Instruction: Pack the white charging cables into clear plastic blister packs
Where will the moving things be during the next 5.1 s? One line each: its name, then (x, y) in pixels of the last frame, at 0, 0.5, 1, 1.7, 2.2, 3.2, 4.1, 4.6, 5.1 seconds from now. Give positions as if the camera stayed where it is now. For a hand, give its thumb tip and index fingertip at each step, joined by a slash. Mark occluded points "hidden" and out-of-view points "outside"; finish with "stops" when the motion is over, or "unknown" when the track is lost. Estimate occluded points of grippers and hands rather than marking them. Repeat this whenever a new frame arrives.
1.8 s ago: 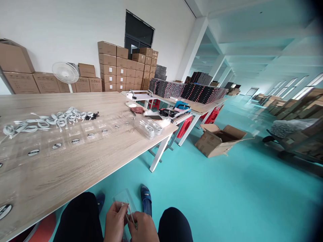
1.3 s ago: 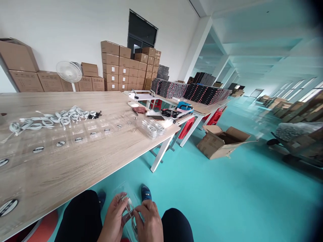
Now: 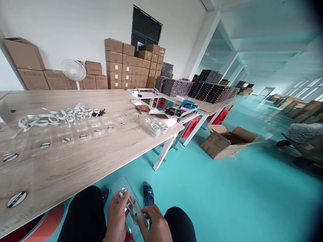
clear plastic blister pack: (129, 205) (130, 203) (133, 209) (136, 214) (135, 209) (141, 189) (153, 122) (153, 121) (156, 126)
coiled white charging cable: (133, 210) (135, 208) (136, 214) (137, 224) (137, 215) (143, 192) (154, 122) (154, 122) (156, 127)
left hand: (131, 189)/(128, 193) (127, 186)/(125, 188) (129, 187)/(128, 190) (139, 195)/(138, 200) (136, 192)/(133, 188) (134, 173)/(133, 162) (128, 150)/(127, 144) stops
right hand: (140, 216)/(139, 213) (143, 215)/(145, 217) (144, 218)/(144, 208) (141, 217)/(137, 212) (137, 225)/(139, 196) (141, 197)/(151, 176) (154, 126)/(158, 117) (155, 121)/(157, 117) (163, 116)/(166, 114)

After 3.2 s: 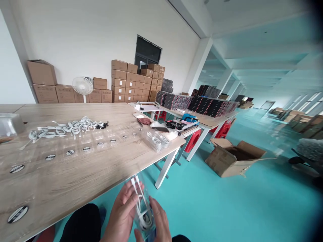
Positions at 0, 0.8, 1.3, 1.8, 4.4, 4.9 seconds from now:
clear plastic blister pack: (141, 207) (153, 136) (154, 135) (156, 139) stops
coiled white charging cable: (143, 210) (154, 136) (155, 136) (156, 140) stops
coiled white charging cable: hidden hidden hidden hidden (153, 219) (160, 225)
left hand: (135, 189)/(133, 178) (129, 164)/(128, 158) stops
right hand: (141, 217)/(152, 193) (154, 140)/(158, 131) (155, 135)/(158, 131) (164, 130)/(166, 128) (170, 198)/(154, 197) (164, 201)/(157, 209)

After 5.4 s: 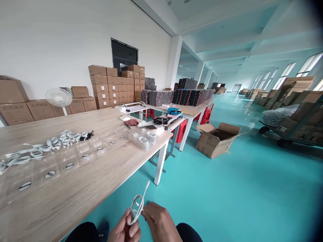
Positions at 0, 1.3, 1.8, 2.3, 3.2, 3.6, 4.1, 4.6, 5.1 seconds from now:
clear plastic blister pack: (85, 156) (84, 156) (98, 161) (140, 209) (135, 227) (133, 227) (130, 229) (130, 228) (132, 231)
coiled white charging cable: (137, 206) hidden hidden (158, 214) (140, 241) (141, 238) (136, 235) (133, 239) outside
left hand: (128, 207)/(129, 224) (99, 161)/(102, 156) (104, 173)/(113, 170) unknown

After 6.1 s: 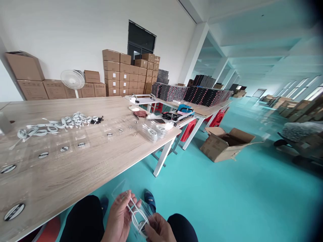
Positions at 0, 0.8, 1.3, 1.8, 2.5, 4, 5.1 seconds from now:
clear plastic blister pack: (132, 208) (133, 204) (137, 203) (140, 187) (152, 129) (148, 130) (151, 131)
coiled white charging cable: (138, 216) (137, 211) (139, 209) (142, 191) (154, 129) (149, 131) (152, 131)
left hand: (132, 190)/(131, 192) (134, 181)/(133, 183) (139, 188)/(137, 179) (137, 172)/(135, 164) (120, 149)/(122, 146) (119, 151)/(122, 148) (97, 99)/(97, 101)
right hand: (144, 222)/(149, 228) (142, 223)/(140, 218) unknown

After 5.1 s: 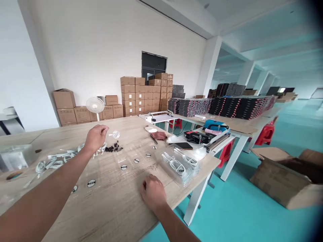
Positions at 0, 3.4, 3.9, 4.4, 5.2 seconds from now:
clear plastic blister pack: (124, 166) (120, 167) outside outside outside
coiled white charging cable: (100, 146) hidden hidden hidden outside
left hand: (109, 128)/(109, 129) (131, 176)/(131, 171) outside outside outside

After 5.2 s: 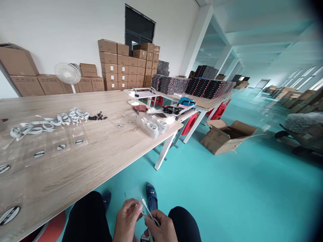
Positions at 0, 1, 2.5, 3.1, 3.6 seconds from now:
coiled white charging cable: (150, 220) (144, 224) (145, 222) (144, 221) (142, 220)
left hand: (140, 201)/(139, 202) (138, 201)/(135, 210) (142, 198)/(140, 195) (139, 188)/(135, 192) (136, 185)/(133, 189)
right hand: (144, 212)/(147, 221) (142, 224)/(143, 229) (154, 211)/(149, 217) (150, 234)/(154, 224) (150, 240)/(148, 213)

